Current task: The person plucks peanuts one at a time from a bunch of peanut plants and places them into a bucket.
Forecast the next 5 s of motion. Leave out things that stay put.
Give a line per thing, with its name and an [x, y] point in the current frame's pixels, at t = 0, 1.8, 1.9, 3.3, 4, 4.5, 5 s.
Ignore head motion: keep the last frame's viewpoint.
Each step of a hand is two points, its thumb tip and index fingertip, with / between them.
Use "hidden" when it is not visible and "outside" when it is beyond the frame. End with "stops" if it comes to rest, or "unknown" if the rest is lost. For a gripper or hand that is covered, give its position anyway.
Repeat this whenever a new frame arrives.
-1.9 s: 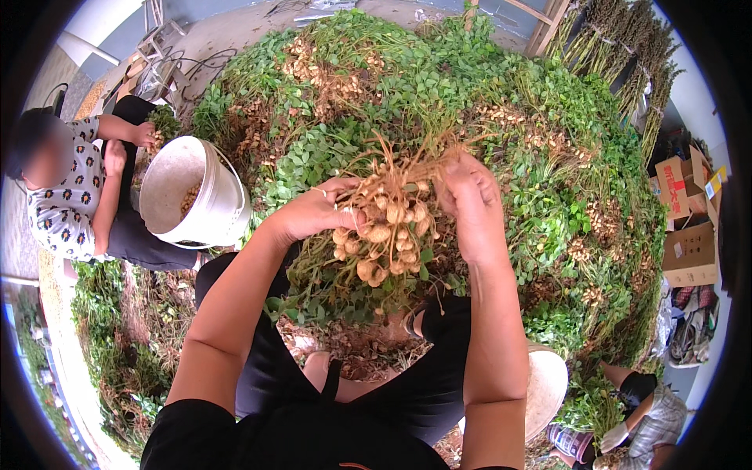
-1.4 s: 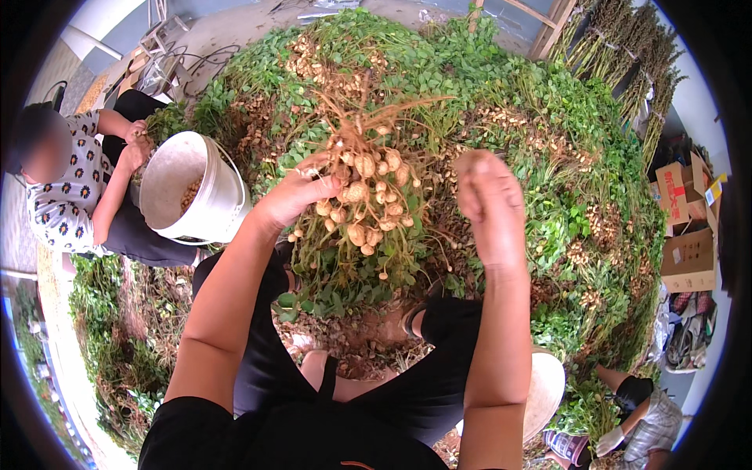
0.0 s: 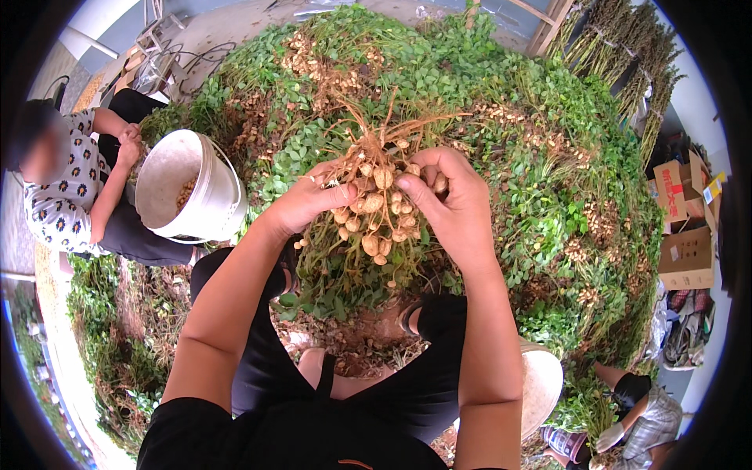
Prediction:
bunch of peanut plants: [371, 217] [366, 212] [366, 211] [365, 224] [328, 198] [345, 203] [368, 205]
handful of peanuts: [436, 180] [507, 183] [502, 184] [421, 196] [375, 210] hidden hidden
left hand: [358, 189]/[366, 163] [334, 181]/[366, 161] [335, 183]/[367, 162] [356, 207]/[356, 164] [326, 141]/[308, 130] [313, 131]/[307, 126] [368, 156]/[359, 135]
right hand: [404, 181]/[418, 170] [527, 152]/[500, 166] [518, 151]/[487, 169] [395, 180]/[385, 179] [389, 200]/[375, 214] [534, 372]/[537, 367] [426, 156]/[428, 131]

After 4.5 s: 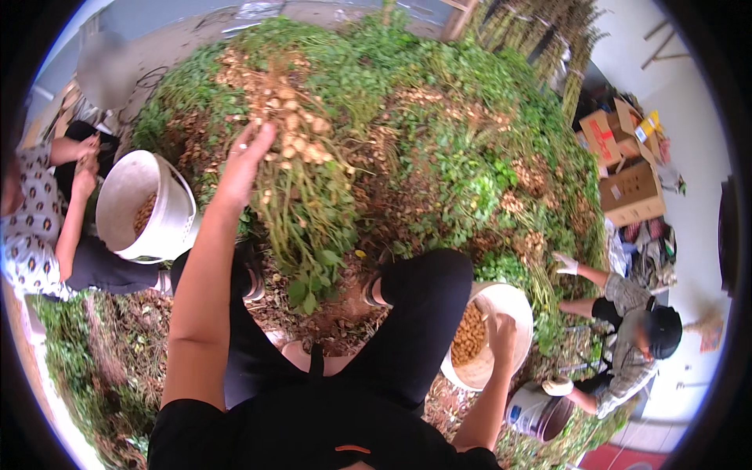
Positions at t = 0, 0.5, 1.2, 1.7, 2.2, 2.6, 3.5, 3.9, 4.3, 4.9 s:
bunch of peanut plants: [298, 182] [319, 176] [298, 171] [309, 172] [304, 172] [312, 176] [297, 172] [303, 173] [306, 175] [294, 168]
handful of peanuts: hidden hidden [418, 120] hidden hidden hidden [420, 118] [353, 147] [352, 140] [352, 127]
left hand: [268, 122]/[257, 125] [316, 133]/[302, 124] [268, 114]/[256, 122] [287, 118]/[277, 123] [275, 116]/[285, 118] [294, 126]/[291, 127] [266, 111]/[285, 115] [275, 114]/[295, 120] [309, 132]/[303, 130] [283, 116]/[280, 125]
right hand: [501, 305]/[503, 302] [360, 125]/[360, 107] [420, 106]/[406, 110] [371, 122]/[370, 132] [411, 106]/[394, 116] [352, 138]/[355, 136] [437, 95]/[412, 107] [331, 144]/[333, 139] [330, 136]/[332, 123] [352, 121]/[338, 128]

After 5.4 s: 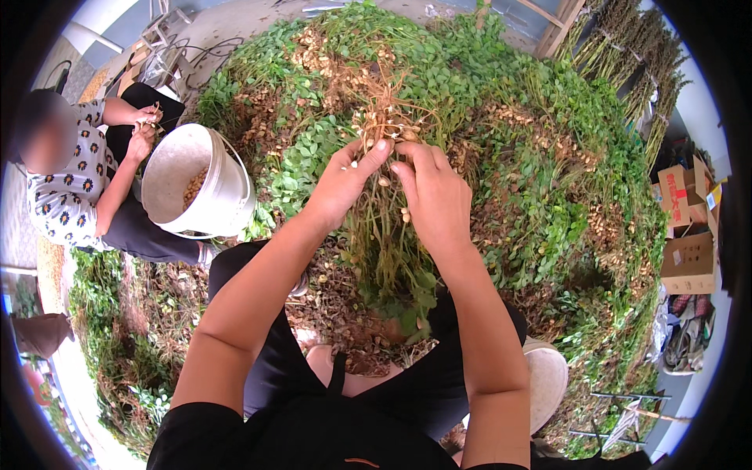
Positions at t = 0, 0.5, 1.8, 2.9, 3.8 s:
bunch of peanut plants: [385, 202] [389, 206] [384, 205] [375, 197] [356, 166]
left hand: [382, 138]/[372, 147] [397, 164]/[393, 153] [397, 161]/[389, 147] [383, 136]/[375, 136] [350, 111]/[336, 120]
right hand: [397, 167]/[407, 154] [403, 165]/[415, 156] [408, 176]/[429, 161] [389, 186]/[404, 180] [376, 219]/[363, 218]

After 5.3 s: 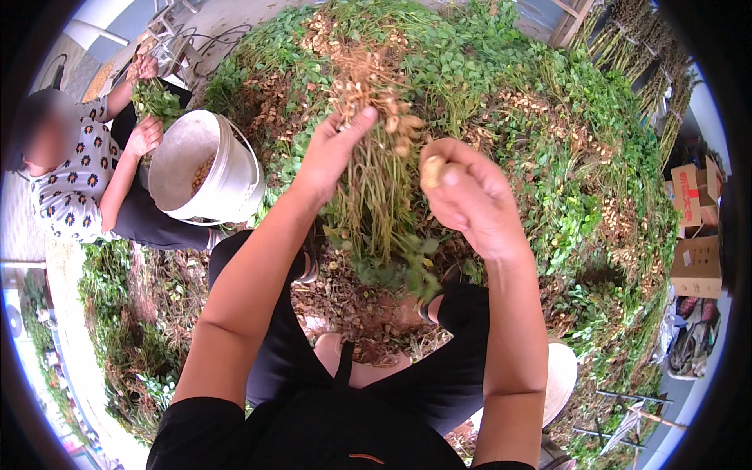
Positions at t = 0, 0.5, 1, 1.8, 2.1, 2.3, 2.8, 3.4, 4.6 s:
bunch of peanut plants: [376, 174] [380, 174] [366, 148] [357, 160] [356, 157] [341, 147] [336, 147] [361, 169] [373, 208]
handful of peanuts: [432, 173] hidden hidden hidden hidden hidden [436, 244] hidden hidden
left hand: [377, 108]/[383, 113] [367, 99]/[389, 111] [353, 92]/[365, 105] [311, 79]/[334, 84] [302, 76]/[324, 80] [286, 72]/[312, 78] [278, 69]/[290, 74] [317, 78]/[330, 81] [365, 129]/[374, 135]
right hand: [447, 156]/[420, 159] [407, 167]/[416, 155] [336, 245]/[337, 239] [414, 172]/[404, 177] [391, 190]/[399, 182] [394, 188]/[397, 182] [443, 260]/[430, 251] [529, 381]/[529, 373] [511, 253]/[514, 229]

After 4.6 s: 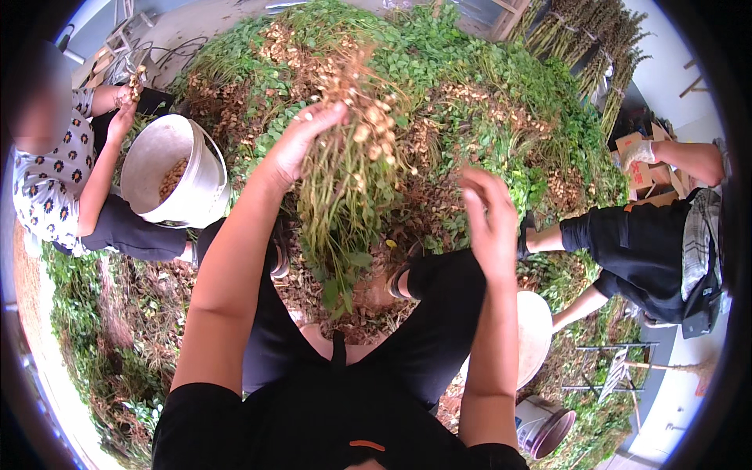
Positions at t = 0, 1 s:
bunch of peanut plants: [350, 174] [381, 154]
left hand: [344, 107]/[346, 117] [367, 147]/[366, 124]
right hand: [469, 195]/[467, 176] [391, 124]/[401, 113]

